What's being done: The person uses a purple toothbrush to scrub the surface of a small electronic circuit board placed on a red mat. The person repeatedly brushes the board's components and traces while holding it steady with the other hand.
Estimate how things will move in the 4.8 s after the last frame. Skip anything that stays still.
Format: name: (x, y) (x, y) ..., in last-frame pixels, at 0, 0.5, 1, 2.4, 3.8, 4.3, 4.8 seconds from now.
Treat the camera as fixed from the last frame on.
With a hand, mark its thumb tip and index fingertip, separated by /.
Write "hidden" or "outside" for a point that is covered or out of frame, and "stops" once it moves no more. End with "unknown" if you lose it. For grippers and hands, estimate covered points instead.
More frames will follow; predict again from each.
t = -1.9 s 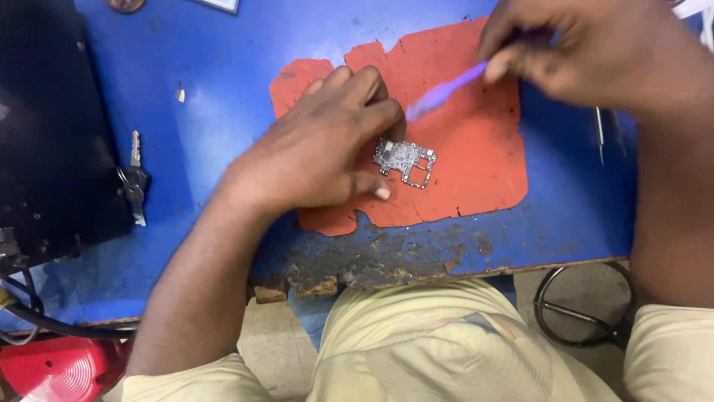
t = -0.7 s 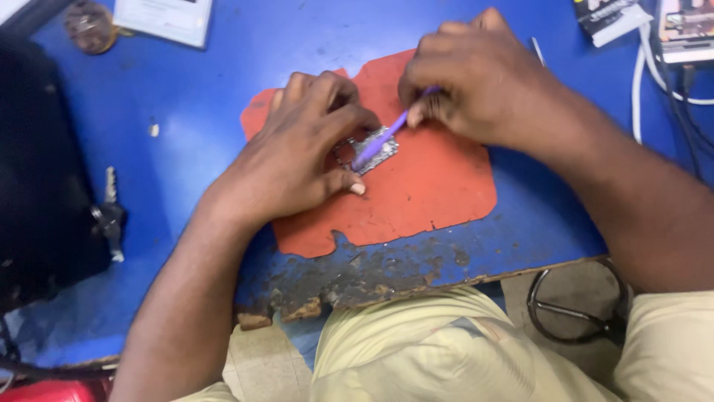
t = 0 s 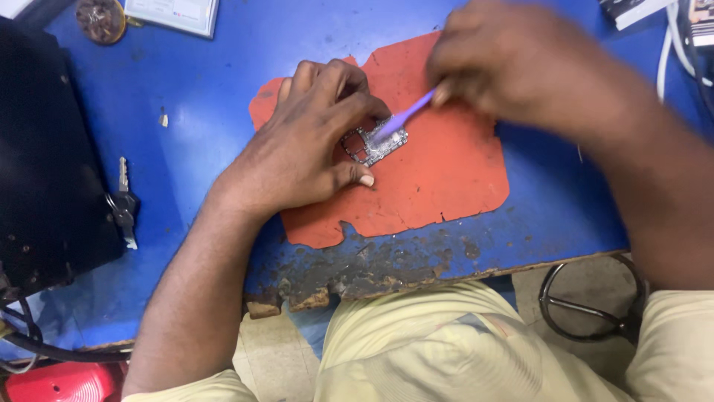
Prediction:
purple toothbrush: (428, 98) (416, 111) (442, 91) (427, 105) (410, 123) (439, 94) (418, 121)
right hand: (445, 98)/(436, 82) (441, 103)/(437, 90) (454, 97)/(446, 81) (444, 108)/(442, 94) (441, 118)/(434, 108) (453, 104)/(446, 87) (449, 112)/(440, 104)

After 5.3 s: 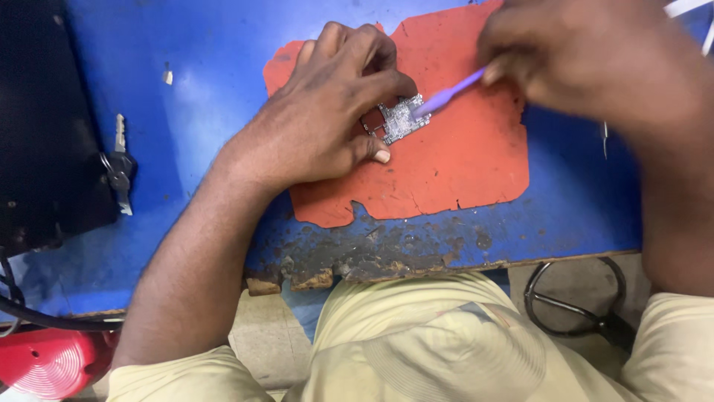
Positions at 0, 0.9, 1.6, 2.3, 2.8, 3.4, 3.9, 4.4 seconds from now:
purple toothbrush: (480, 74) (456, 107) (448, 100) (458, 85) (453, 91) (471, 71) (434, 102) (465, 73)
left hand: (378, 160)/(408, 95) (375, 167)/(412, 99) (348, 140)/(408, 98) stops
right hand: (492, 80)/(481, 63) (482, 110)/(472, 94) (464, 100)/(467, 88) (473, 85)/(474, 73) (471, 95)/(471, 77) (480, 74)/(481, 60) (467, 99)/(462, 97) (482, 87)/(479, 71)

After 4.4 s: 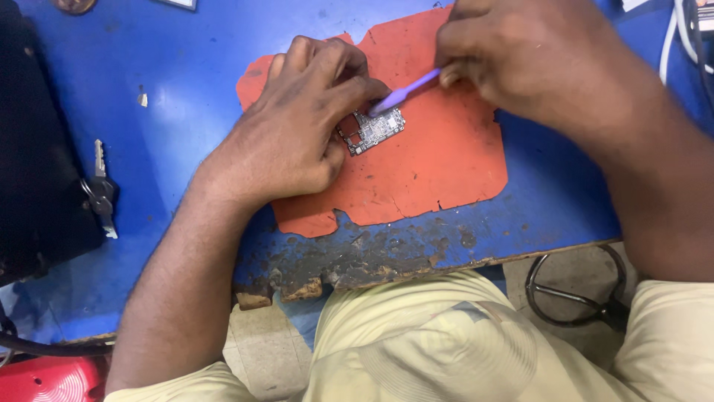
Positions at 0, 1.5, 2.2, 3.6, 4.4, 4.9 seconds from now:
purple toothbrush: (435, 74) (423, 93) (414, 99) (406, 116) (425, 93) (419, 102)
right hand: (453, 86)/(449, 71) (449, 96)/(446, 84) (441, 97)/(437, 91) (448, 117)/(429, 106) (442, 92)/(439, 86) (443, 99)/(444, 91)

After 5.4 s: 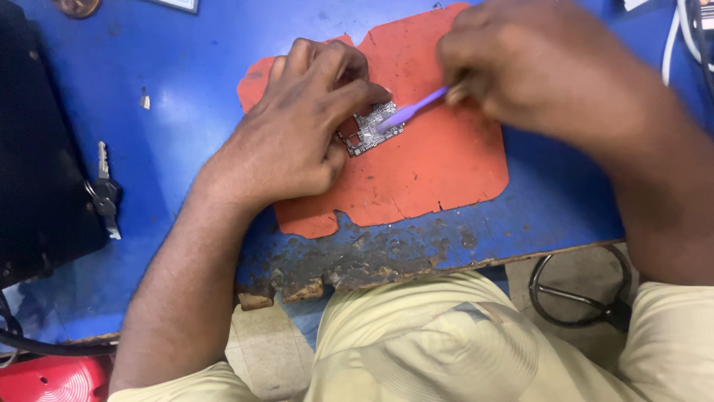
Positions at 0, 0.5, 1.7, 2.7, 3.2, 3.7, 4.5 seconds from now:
purple toothbrush: (442, 92) (414, 122) (434, 110) (429, 111) (413, 107) (431, 91) (424, 94)
right hand: (465, 90)/(457, 87) (448, 119)/(441, 112) (448, 112)/(445, 101) (448, 114)/(444, 105) (444, 105)/(436, 95) (446, 96)/(445, 87) (445, 99)/(442, 89)

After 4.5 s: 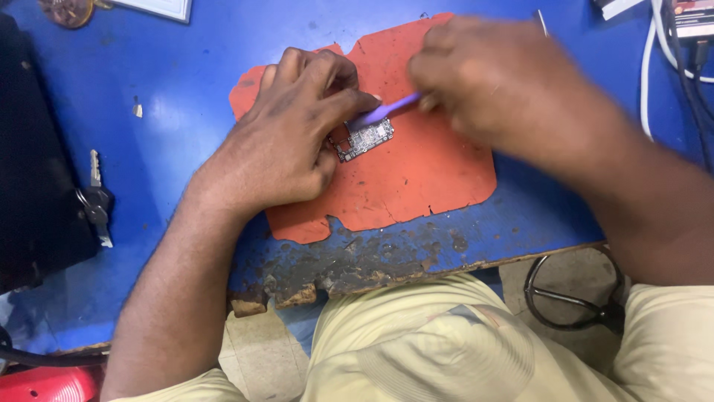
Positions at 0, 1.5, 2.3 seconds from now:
purple toothbrush: (416, 97) (386, 99) (284, 76)
small circuit board: (364, 135) hidden (367, 119)
left hand: (315, 152)/(370, 102) (401, 119)/(417, 88) (296, 90)/(296, 82)
right hand: (437, 102)/(434, 93) (415, 114)/(417, 91) (409, 64)/(423, 50)

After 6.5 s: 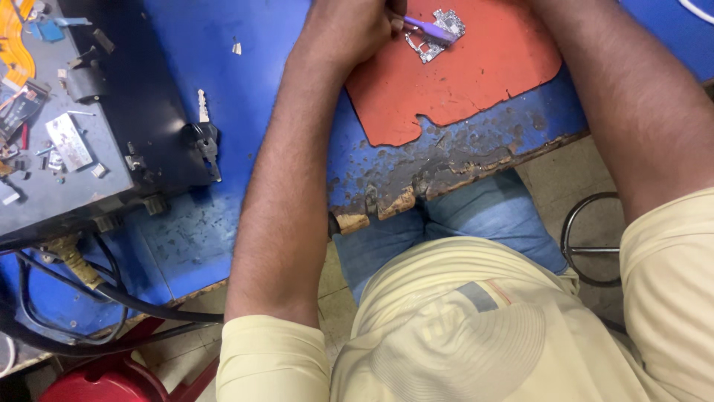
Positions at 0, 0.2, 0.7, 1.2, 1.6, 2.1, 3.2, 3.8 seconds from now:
purple toothbrush: hidden (390, 15) (392, 15) (380, 12) outside outside (377, 10) (374, 20)
small circuit board: (435, 35) (435, 35) (435, 35) (435, 35) (435, 35) (435, 35) (436, 52) (437, 59)

